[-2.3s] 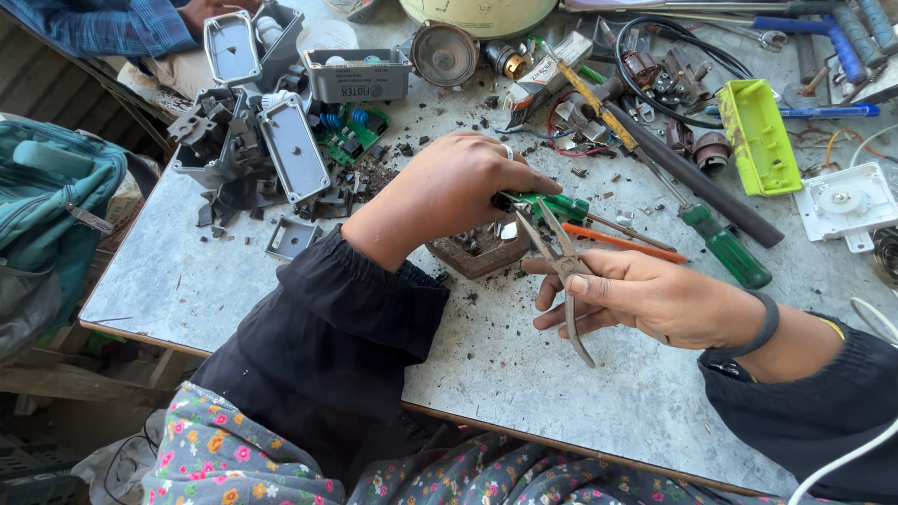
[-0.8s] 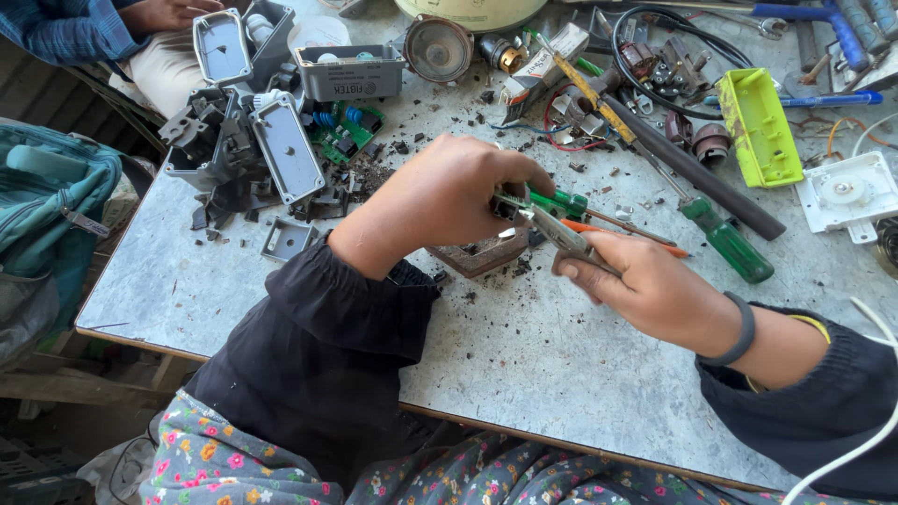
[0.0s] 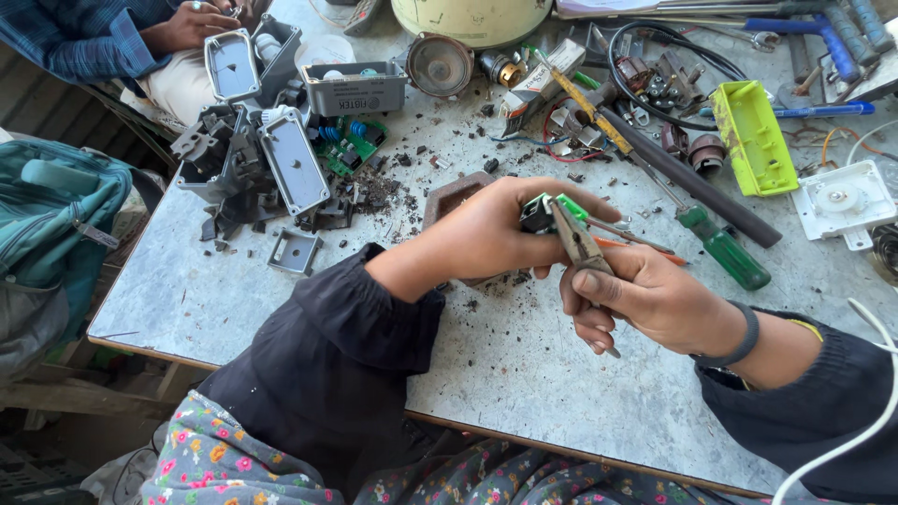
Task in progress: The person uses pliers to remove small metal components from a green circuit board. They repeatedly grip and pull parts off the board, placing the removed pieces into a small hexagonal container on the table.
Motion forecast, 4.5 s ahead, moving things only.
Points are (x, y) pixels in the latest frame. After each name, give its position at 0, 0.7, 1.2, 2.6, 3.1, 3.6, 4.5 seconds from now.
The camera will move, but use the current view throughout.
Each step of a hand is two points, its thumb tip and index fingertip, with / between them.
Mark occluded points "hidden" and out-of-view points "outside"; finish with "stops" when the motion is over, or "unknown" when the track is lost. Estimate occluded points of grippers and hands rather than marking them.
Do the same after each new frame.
metal needle-nose pliers: (584, 250) (597, 221) (599, 216) (554, 260) (526, 352) (521, 358) (521, 358)
green circuit board with blue coil: (547, 212) (554, 177) (555, 184) (289, 115) (289, 140) (288, 167) (288, 167)
left hand: (568, 252)/(605, 217) (571, 185)/(594, 161) (553, 157)/(572, 131) (305, 90)/(279, 72) (367, 98)/(339, 76) (509, 226)/(507, 179) (474, 217)/(492, 208)
right hand: (586, 279)/(573, 309) (585, 243)/(576, 265) (582, 237)/(572, 249) (559, 275)/(534, 253) (528, 369)/(515, 328) (530, 350)/(524, 322) (600, 220)/(590, 206)

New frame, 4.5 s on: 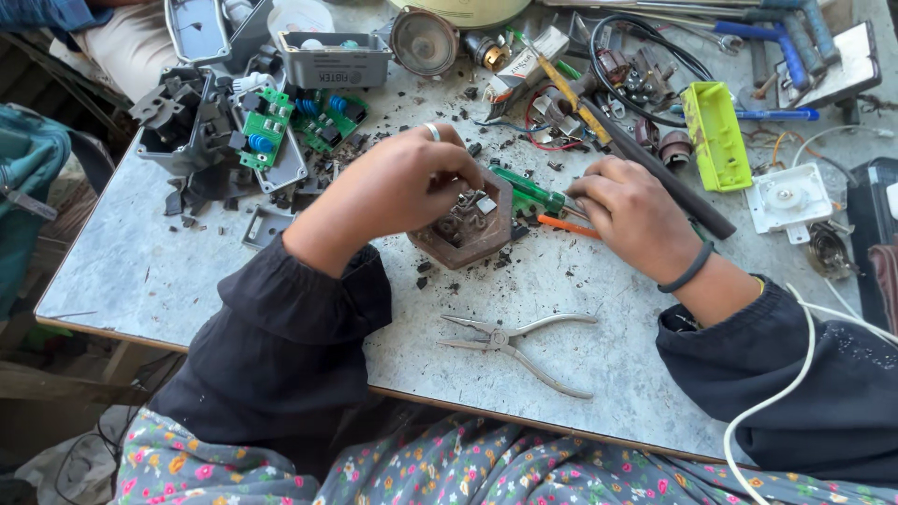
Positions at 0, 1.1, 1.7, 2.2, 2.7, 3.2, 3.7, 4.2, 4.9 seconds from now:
brown round bulb holder: (675, 147) (675, 147) hidden hidden hidden (673, 155) (678, 152) (693, 142) (603, 216)
left hand: (461, 194)/(479, 186) (483, 221)/(496, 204) (481, 203)/(494, 173) (487, 209)/(497, 186) (477, 209)/(492, 179) (475, 184)/(497, 165) (482, 182)/(499, 172) (565, 189)/(586, 150) (595, 254)/(620, 198)
right hand: (582, 204)/(574, 190) (577, 204)/(554, 175) (652, 179)/(637, 165) (690, 163)/(673, 144) (663, 155)/(659, 139) (673, 161)/(663, 138) (673, 170)/(683, 140) (677, 167)/(698, 137) (600, 249)/(622, 204)

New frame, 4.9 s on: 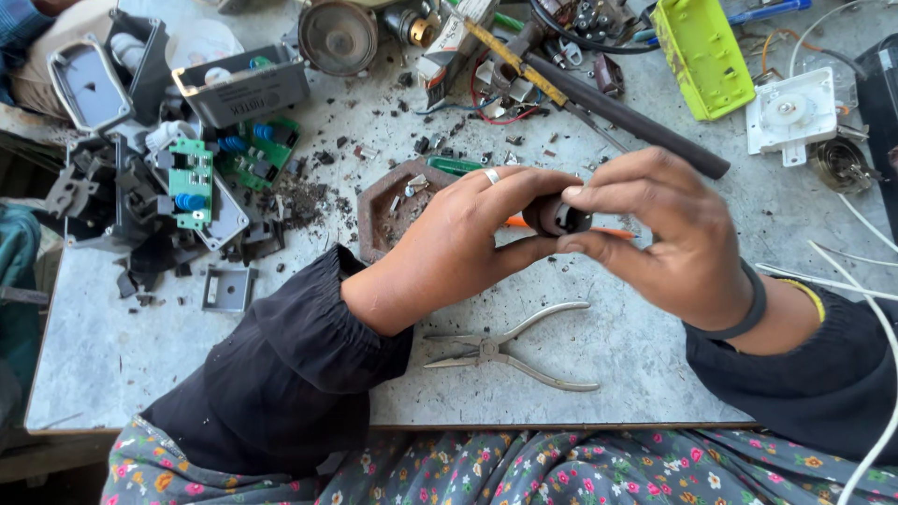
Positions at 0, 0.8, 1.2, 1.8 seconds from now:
brown round bulb holder: (557, 213) (390, 175) (419, 197) (440, 213)
left hand: (561, 252)/(574, 186) (411, 194)/(404, 157) (424, 203)/(427, 173) (445, 225)/(462, 187)
right hand: (567, 243)/(577, 193) (519, 354)/(506, 324) stops

